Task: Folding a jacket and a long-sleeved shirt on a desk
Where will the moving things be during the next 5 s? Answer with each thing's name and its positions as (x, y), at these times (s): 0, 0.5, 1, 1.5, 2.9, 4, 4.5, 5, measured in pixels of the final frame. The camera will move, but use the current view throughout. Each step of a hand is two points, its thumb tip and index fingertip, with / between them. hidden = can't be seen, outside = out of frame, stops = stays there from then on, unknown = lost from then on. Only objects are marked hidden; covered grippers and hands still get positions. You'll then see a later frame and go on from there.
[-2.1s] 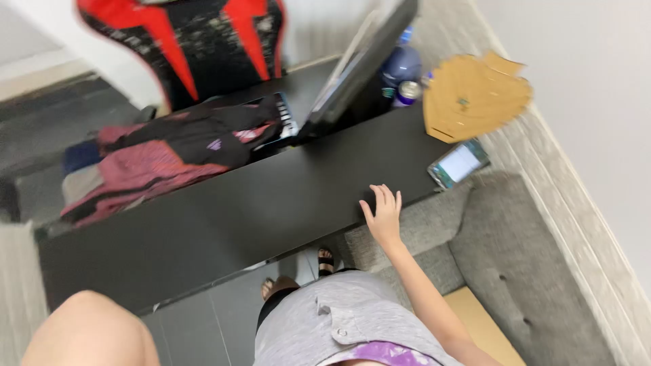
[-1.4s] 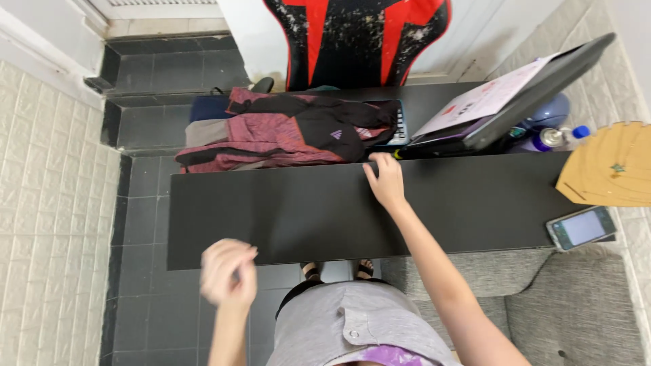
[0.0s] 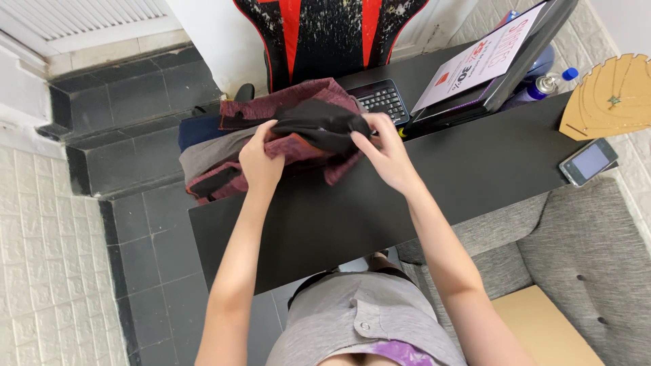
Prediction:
maroon and black zip jacket: (295, 137) (319, 176) (349, 170) (347, 175) (350, 183) (357, 177) (355, 173) (354, 179)
left hand: (280, 143)/(281, 123) (329, 195)/(329, 173) (397, 247)/(397, 214) (450, 171)/(442, 148) (406, 191)/(405, 190) (426, 190)/(421, 186) (421, 202)/(412, 203) (404, 216)/(395, 216)
right hand: (354, 138)/(354, 122) (366, 170)/(339, 183) (441, 163)/(451, 148) (455, 190)/(458, 177) (417, 195)/(419, 187) (437, 183)/(442, 181) (467, 172)/(471, 176) (493, 168)/(498, 173)

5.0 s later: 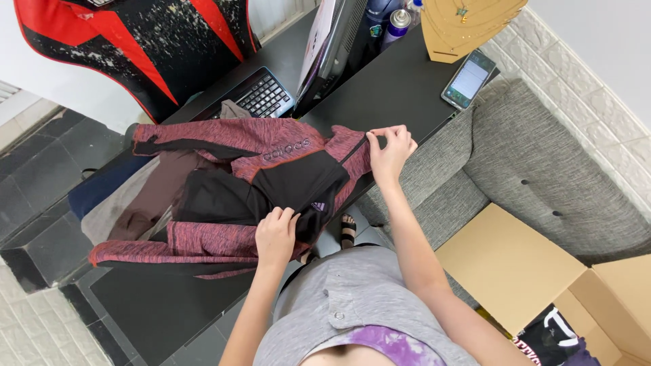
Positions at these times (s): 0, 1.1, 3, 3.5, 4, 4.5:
maroon and black zip jacket: (249, 193) (263, 186) (215, 148) (291, 127) (248, 176) (234, 208)
left hand: (299, 214)/(291, 218) (315, 135)/(316, 126) unknown
right hand: (367, 134)/(372, 137) (346, 189)/(349, 169) (405, 152)/(421, 113) (508, 118)/(524, 120) (290, 279)/(279, 266) (223, 319)/(215, 298)

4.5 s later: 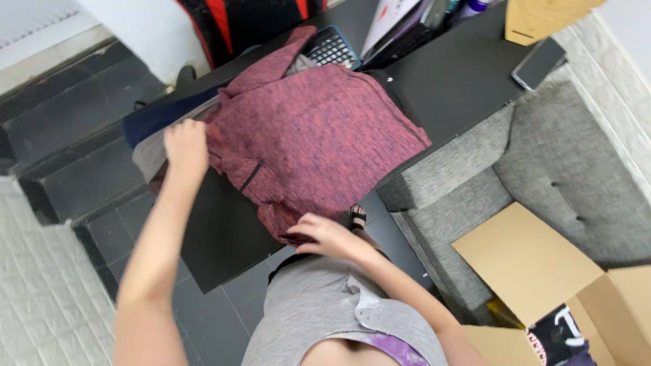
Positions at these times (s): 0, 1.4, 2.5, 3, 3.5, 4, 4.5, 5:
maroon and black zip jacket: (310, 147) (292, 156) (291, 159) (297, 164) (300, 166) (307, 171) (292, 156) (295, 153)
left hand: (200, 133)/(202, 133) (263, 251)/(241, 261) (238, 266)/(229, 270) (273, 273)/(278, 277) (302, 271)/(296, 272) (298, 287)/(299, 287) (232, 236)/(233, 236) (225, 199)/(216, 202)
right hand: (296, 248)/(289, 227) (390, 158)/(401, 142) (396, 141)/(405, 129) (410, 179)/(425, 156) (411, 175)/(403, 160) (424, 168)/(412, 167) (402, 132)/(402, 132) (395, 127)/(399, 121)

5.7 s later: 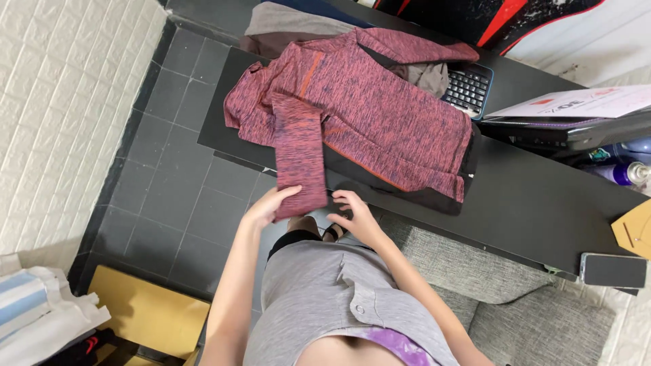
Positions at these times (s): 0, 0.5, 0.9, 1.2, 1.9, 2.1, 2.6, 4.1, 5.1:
maroon and black zip jacket: (356, 117) (357, 117) (357, 117) (362, 118) (365, 122) (364, 120) (357, 136) (353, 123) (345, 144)
left hand: (305, 186)/(299, 180) (312, 145)/(324, 145) (320, 115)/(337, 125) (286, 105)/(280, 112) (295, 163)/(293, 131) (282, 149)/(294, 132) (269, 167)/(284, 152) (307, 48)/(301, 41) (325, 109)/(323, 103)
right hand: (329, 216)/(333, 195) (383, 226)/(388, 214) (471, 193)/(480, 186) (481, 192)/(489, 183) (431, 209)/(440, 189) (436, 208)/(436, 187) (436, 225)/(432, 211) (451, 129)/(450, 123) (369, 82)/(354, 90)

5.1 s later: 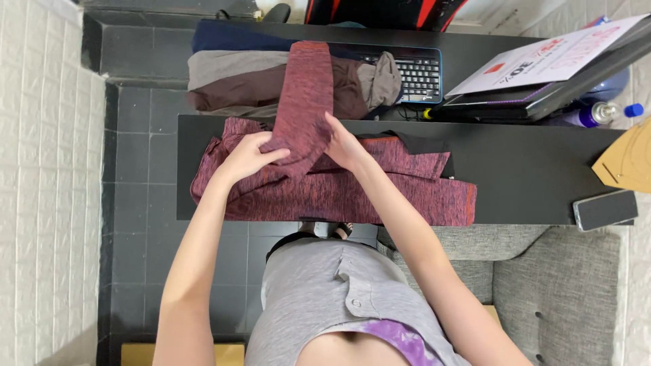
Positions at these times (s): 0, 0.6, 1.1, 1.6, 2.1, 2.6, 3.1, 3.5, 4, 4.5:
maroon and black zip jacket: (320, 178) (332, 177) (346, 179) (344, 177) (350, 174) (351, 174) (355, 172) (351, 167) (331, 174) (319, 173)
left hand: (290, 155)/(286, 148) (273, 167)/(264, 160) (269, 141)/(265, 143) (293, 151)/(300, 133) (322, 179)/(322, 148) (414, 153)/(432, 133) (423, 156)/(439, 135) (414, 123)/(428, 125) (371, 130)/(374, 132) (342, 136)/(357, 135)
right hand: (325, 111)/(313, 119) (432, 135)/(416, 125) (454, 166)/(466, 162) (429, 162)/(453, 147) (394, 161)/(416, 139) (441, 208)/(461, 219) (426, 195)/(441, 197) (417, 211)/(426, 201) (363, 211)/(368, 187) (345, 215)/(355, 184)

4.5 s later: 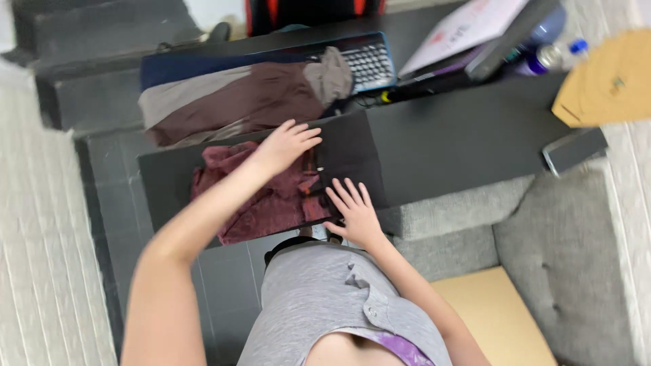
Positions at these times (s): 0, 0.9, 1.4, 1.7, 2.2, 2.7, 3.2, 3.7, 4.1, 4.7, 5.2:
maroon and black zip jacket: (290, 185) (267, 192) (276, 183) (323, 165) (335, 170) (344, 168) (381, 162) (401, 159) (482, 138) (507, 127) (487, 130)
left hand: (305, 144)/(319, 139) (235, 227)/(217, 234) (272, 221)/(258, 218) (350, 208)/(351, 193) (362, 209)/(367, 197) (331, 166)/(339, 138) (333, 191)/(340, 170) (299, 190)/(295, 165) stops
right hand: (325, 220)/(326, 188) (243, 161)/(211, 157) (241, 138)/(229, 141) (312, 116)/(307, 116) (370, 123)/(358, 123) (333, 212)/(325, 189) (406, 172)/(398, 158) (354, 186)/(386, 157) (429, 166)/(465, 137) (433, 136)/(446, 124) (302, 108)/(322, 116)

